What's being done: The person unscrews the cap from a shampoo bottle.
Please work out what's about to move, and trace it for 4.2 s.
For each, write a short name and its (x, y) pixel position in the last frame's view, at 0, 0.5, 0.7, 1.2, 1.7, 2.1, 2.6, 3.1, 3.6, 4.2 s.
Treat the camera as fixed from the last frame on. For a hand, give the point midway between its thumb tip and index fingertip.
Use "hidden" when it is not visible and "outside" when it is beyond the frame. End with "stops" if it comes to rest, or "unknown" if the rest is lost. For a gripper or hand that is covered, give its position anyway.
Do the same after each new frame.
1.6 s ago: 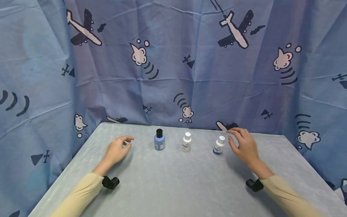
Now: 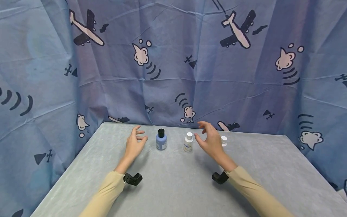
left hand: (150, 130) (153, 129) (158, 131) (162, 134) (166, 137) stops
right hand: (202, 128) (194, 125) (191, 124) (182, 124) (178, 125) (176, 127) (171, 129) stops

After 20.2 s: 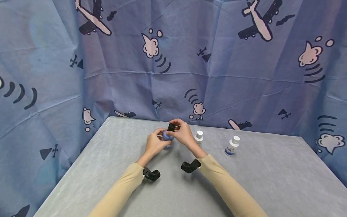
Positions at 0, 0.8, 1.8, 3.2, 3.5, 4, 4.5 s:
black bottle cap: (171, 127) (171, 127) (174, 129) (174, 135) (173, 137) (173, 141) (173, 142)
left hand: (175, 135) (174, 136) (171, 135) (169, 136) (168, 136) (167, 137) (164, 138)
right hand: (174, 128) (174, 127) (178, 129) (178, 134) (178, 137) (178, 141) (179, 141)

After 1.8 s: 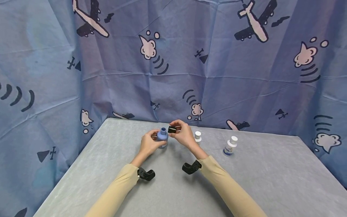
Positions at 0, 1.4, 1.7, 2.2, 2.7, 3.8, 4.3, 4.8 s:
black bottle cap: (172, 130) (172, 136) (172, 138) (172, 142) stops
left hand: (169, 135) (167, 136) (167, 137) (165, 138) (163, 139) (179, 143) (189, 141) (196, 139)
right hand: (176, 130) (176, 135) (176, 138) (176, 142) (177, 142) (184, 136) (196, 132) (208, 131)

